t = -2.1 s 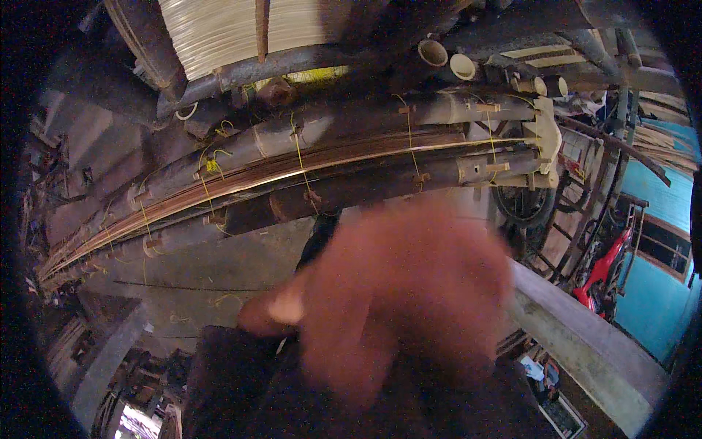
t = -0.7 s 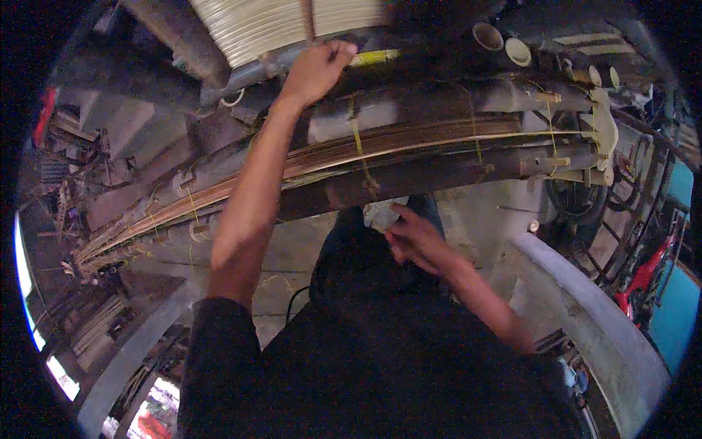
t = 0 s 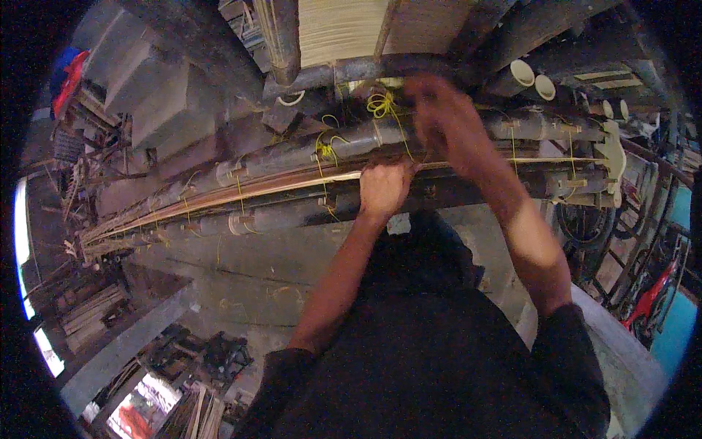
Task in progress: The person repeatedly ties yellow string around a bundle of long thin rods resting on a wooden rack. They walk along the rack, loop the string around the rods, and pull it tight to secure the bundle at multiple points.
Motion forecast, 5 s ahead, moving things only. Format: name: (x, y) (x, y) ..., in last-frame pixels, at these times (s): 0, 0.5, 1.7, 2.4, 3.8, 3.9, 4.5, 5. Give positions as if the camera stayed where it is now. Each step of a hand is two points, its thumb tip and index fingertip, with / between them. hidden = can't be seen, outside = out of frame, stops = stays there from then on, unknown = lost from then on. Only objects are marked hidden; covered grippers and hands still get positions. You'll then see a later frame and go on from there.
yellow string bundle: (381, 104) (439, 104) hidden hidden hidden hidden hidden hidden
yellow string bundle: hidden hidden hidden hidden (221, 138) (276, 284) (303, 236) hidden
left hand: (419, 171)/(408, 172) (432, 93)/(430, 104) (359, 177)/(356, 173) (284, 117)/(285, 113) (272, 194)/(270, 194) (272, 195)/(269, 193) (290, 114)/(287, 117) (340, 153)/(343, 146)
right hand: (413, 136)/(407, 124) (475, 245)/(463, 233) (346, 202)/(342, 189) (377, 192)/(377, 181) (256, 217)/(255, 209) (266, 246)/(264, 240) (309, 191)/(305, 184) (378, 287)/(377, 284)

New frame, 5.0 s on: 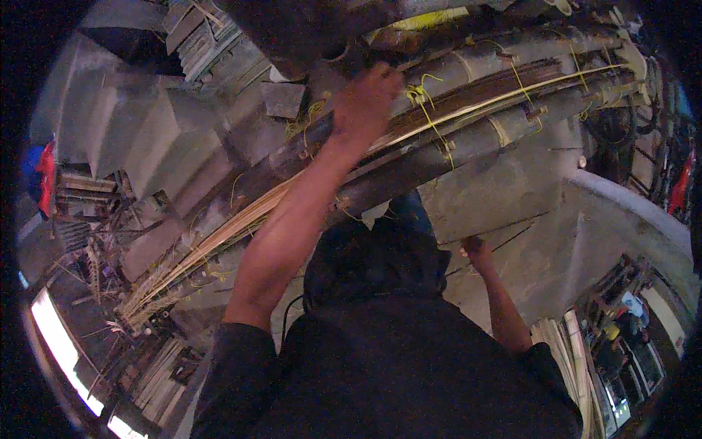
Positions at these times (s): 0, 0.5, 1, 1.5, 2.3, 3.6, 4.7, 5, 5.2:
yellow string bundle: hidden hidden (218, 253) (289, 279) (303, 242) stops
yellow string bundle: hidden hidden hidden hidden hidden (171, 207) (196, 202) (202, 201) (202, 201)
yellow string bundle: hidden hidden hidden hidden hidden hidden (146, 273) (173, 278) hidden
left hand: (392, 95)/(392, 85) (216, 130)/(217, 120) (253, 221)/(249, 212) (241, 218)/(246, 216) (159, 202)/(169, 193) (179, 222)/(195, 224) (192, 258)/(197, 254) (189, 261)/(192, 258) (180, 268)/(185, 267)
right hand: (466, 245)/(463, 242) (406, 246)/(404, 233) (178, 263)/(173, 251) (275, 275)/(271, 269) (282, 196)/(278, 192) (238, 292)/(234, 285) (136, 263)/(128, 253) (151, 260)/(151, 250) (212, 300)/(209, 295)

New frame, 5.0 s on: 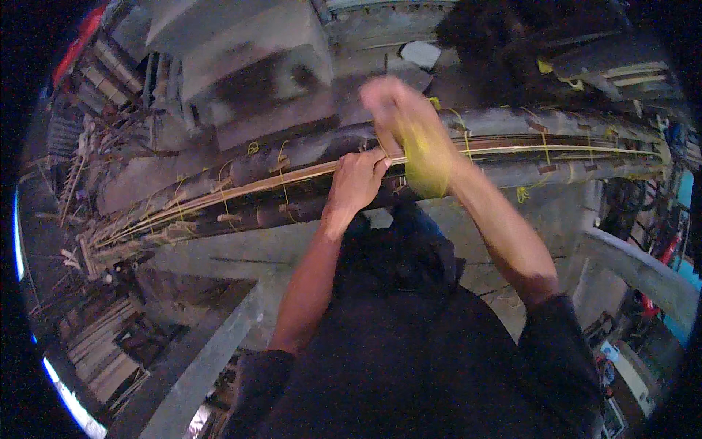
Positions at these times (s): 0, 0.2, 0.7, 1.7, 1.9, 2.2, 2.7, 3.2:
yellow string bundle: (426, 162) hidden hidden (374, 223) hidden hidden hidden hidden
yellow string bundle: hidden hidden hidden (245, 162) (306, 109) (298, 106) hidden hidden
yellow string bundle: hidden hidden hidden (278, 260) (274, 259) (272, 247) stops
yellow string bundle: hidden hidden hidden hidden hidden (243, 155) (189, 169) hidden
left hand: (386, 163)/(384, 164) (393, 162)/(387, 167) (341, 69)/(338, 67) (284, 189)/(284, 186) (287, 122)/(289, 140) (258, 111)/(263, 108) (231, 191)/(235, 187) (212, 196)/(225, 195)
right hand: (370, 113)/(367, 101) (367, 243)/(360, 234) (460, 237)/(456, 220) (281, 247)/(276, 240) (284, 257)/(280, 250) (269, 274)/(255, 255) (157, 206)/(156, 194) (240, 263)/(229, 255)

